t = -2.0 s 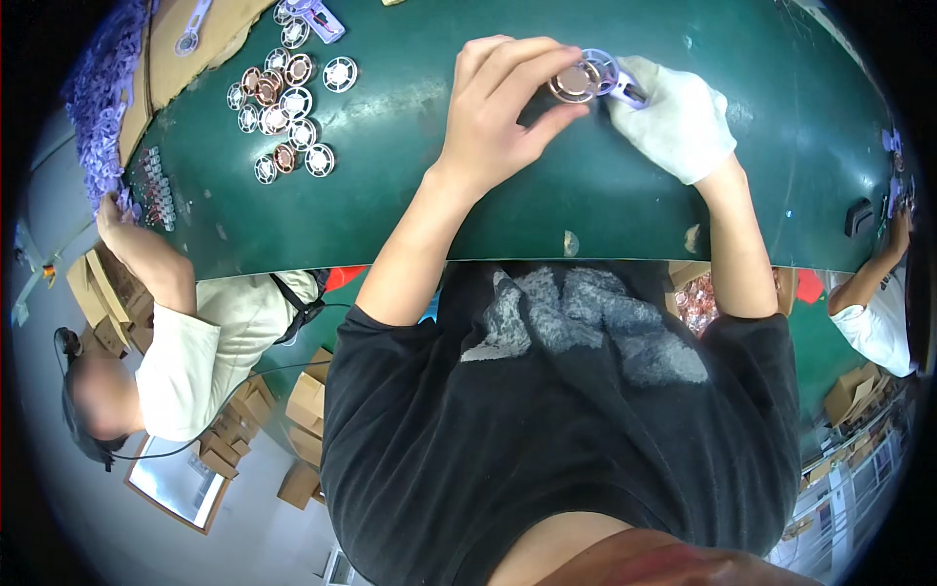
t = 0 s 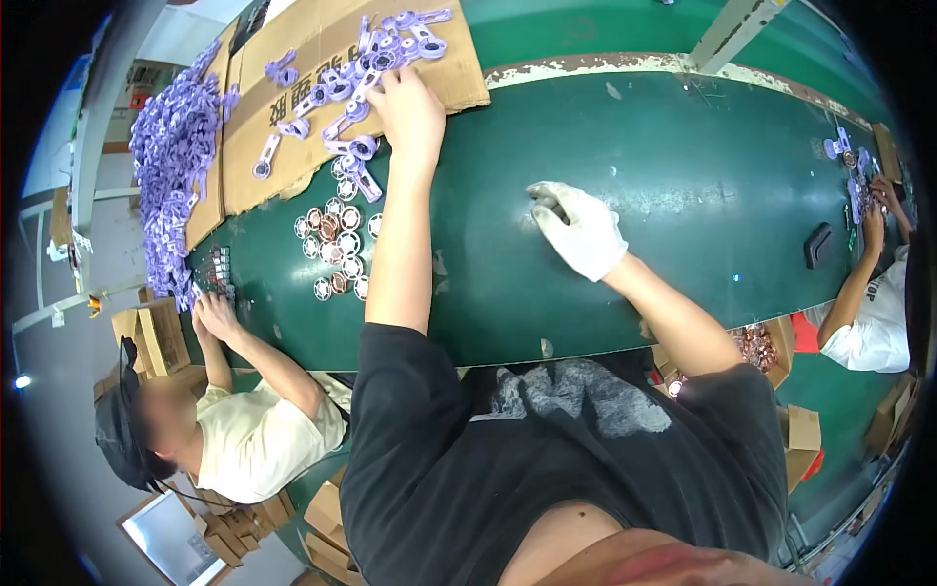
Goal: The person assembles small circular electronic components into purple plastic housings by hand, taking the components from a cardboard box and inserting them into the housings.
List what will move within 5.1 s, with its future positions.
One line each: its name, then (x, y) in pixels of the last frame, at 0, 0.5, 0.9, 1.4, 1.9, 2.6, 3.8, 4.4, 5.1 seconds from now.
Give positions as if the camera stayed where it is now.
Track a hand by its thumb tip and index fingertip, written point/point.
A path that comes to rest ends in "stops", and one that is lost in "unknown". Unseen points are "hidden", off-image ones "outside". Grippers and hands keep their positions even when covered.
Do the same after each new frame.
purple plastic housing: hidden (544, 199) (534, 215) (547, 221) (546, 228) (538, 242) (556, 241) (553, 208) hidden
round copper grille: (378, 226) (378, 226) (447, 217) (513, 223) (534, 233) (527, 247) (537, 240) (537, 210) hidden
left hand: (434, 87)/(416, 72) (487, 203)/(477, 183) (454, 214)/(450, 202) (538, 237)/(519, 197) (548, 243)/(542, 211) (546, 249)/(540, 226) (548, 259)/(539, 215) (539, 196)/(544, 180) (378, 142)/(362, 124)
right hand: (542, 211)/(538, 187) (557, 204)/(554, 177) (543, 229)/(544, 200) (543, 234)/(547, 204) (533, 245)/(542, 230) (534, 251)/(541, 235) (544, 261)/(550, 271) (540, 228)/(543, 200) (541, 215)/(536, 193)

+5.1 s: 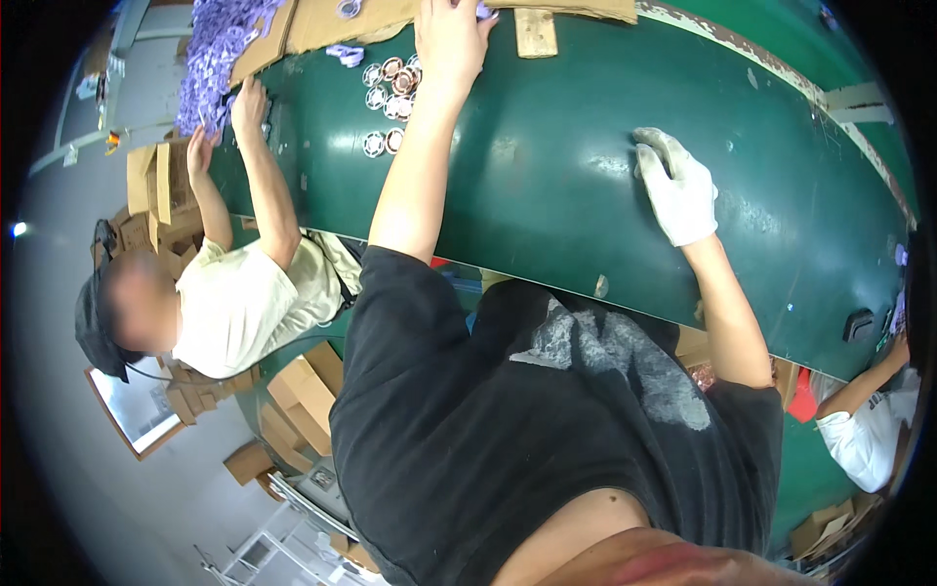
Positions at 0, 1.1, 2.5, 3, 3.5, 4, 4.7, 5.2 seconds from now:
round copper grille: hidden (563, 180) (603, 197) (613, 166) hidden hidden hidden hidden
purple plastic housing: (476, 48) (476, 48) (476, 48) (476, 48) (476, 48) (504, 38) (618, 169) (621, 185)
round copper grille: (433, 126) (433, 126) (433, 126) (433, 126) (433, 126) (433, 126) (441, 129) (601, 169)
left hand: (487, 18)/outside (557, 164)/(559, 158) (616, 200)/(624, 175) (634, 177)/(638, 152) outside (520, 52)/(505, 19) (459, 130)/(446, 116) (602, 173)/(605, 142)
right hand: (640, 155)/(640, 133) (612, 188)/(621, 167) (596, 206)/(604, 191) (608, 181)/(625, 161) (641, 152)/(649, 123) (635, 156)/(644, 123) (617, 177)/(626, 149) (615, 190)/(611, 160)

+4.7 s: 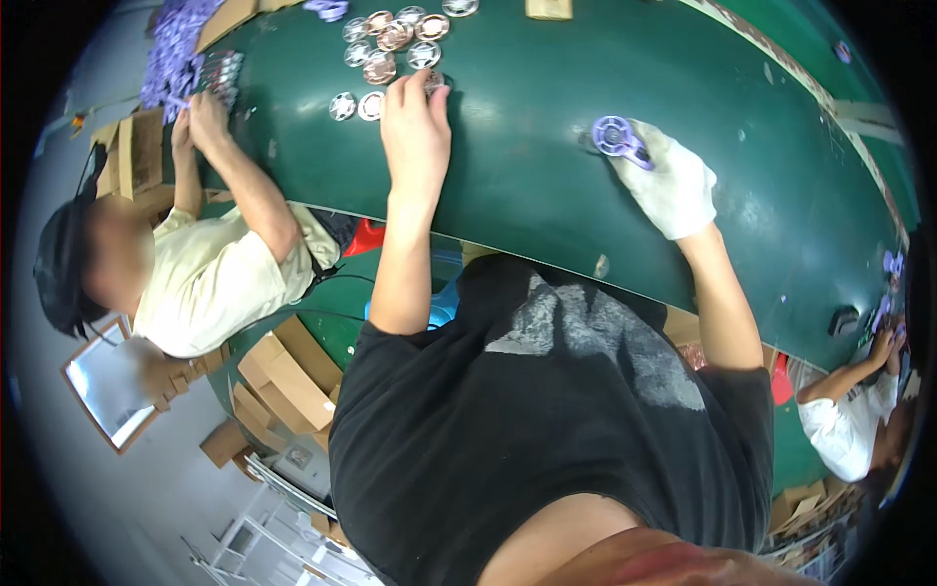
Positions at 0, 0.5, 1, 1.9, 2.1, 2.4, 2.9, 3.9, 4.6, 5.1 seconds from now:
purple plastic housing: (622, 142) (625, 159) (624, 165) (655, 121) hidden hidden hidden hidden hidden hidden
round copper grille: (432, 86) (610, 141) (605, 152) (642, 113) hidden hidden hidden hidden hidden hidden
purple plastic housing: hidden hidden hidden hidden hidden hidden (643, 124) (627, 149) (636, 151) (715, 30)
round copper grille: (423, 56) (423, 56) (423, 56) (423, 56) (423, 56) (423, 56) (423, 56) (612, 131) (630, 159) hidden
left hand: (450, 90)/(436, 74) (606, 145)/(612, 113) (611, 173)/(612, 126) (645, 106)/(650, 90) outside outside (638, 132)/(633, 99) (605, 156)/(614, 110) (637, 170)/(647, 133) outside
right hand: (619, 151)/(629, 122) (617, 163)/(614, 132) (611, 175)/(618, 151) (628, 137)/(651, 108) (647, 119)/(650, 100) (638, 125)/(636, 108) (625, 137)/(645, 99) (617, 154)/(627, 127) (617, 165)/(615, 148) (675, 114)/(677, 99)

